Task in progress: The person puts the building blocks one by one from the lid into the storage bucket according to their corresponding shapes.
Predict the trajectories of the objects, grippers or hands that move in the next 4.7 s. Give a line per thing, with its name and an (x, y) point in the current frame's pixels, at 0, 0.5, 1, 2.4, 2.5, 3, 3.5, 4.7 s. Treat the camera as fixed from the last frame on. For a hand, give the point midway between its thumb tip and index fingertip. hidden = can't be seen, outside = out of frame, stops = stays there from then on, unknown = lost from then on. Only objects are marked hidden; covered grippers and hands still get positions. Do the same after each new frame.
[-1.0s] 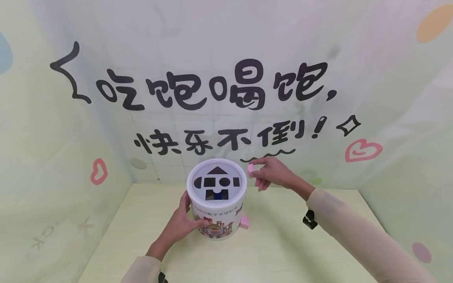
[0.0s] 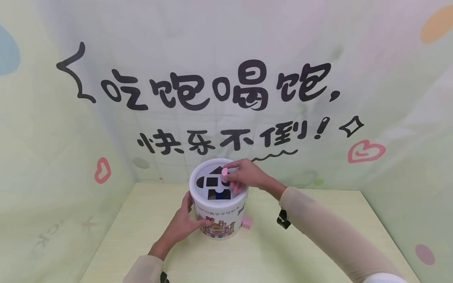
small pink block: (225, 173) (214, 175) (207, 177) hidden hidden hidden hidden hidden
right hand: (217, 175) (206, 178) (198, 180) (221, 171) (225, 171) (240, 174) (248, 180) (244, 206)

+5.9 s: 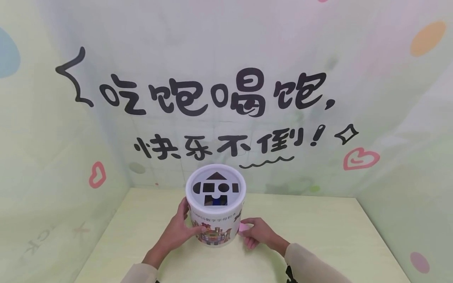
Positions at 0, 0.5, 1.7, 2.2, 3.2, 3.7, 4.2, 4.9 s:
pink cube block: (243, 228) (244, 228) (253, 194) (258, 182) (238, 173) (225, 177) (214, 183) hidden
right hand: (233, 228) (234, 230) (242, 195) (247, 183) (227, 176) (215, 179) (204, 185) (201, 184)

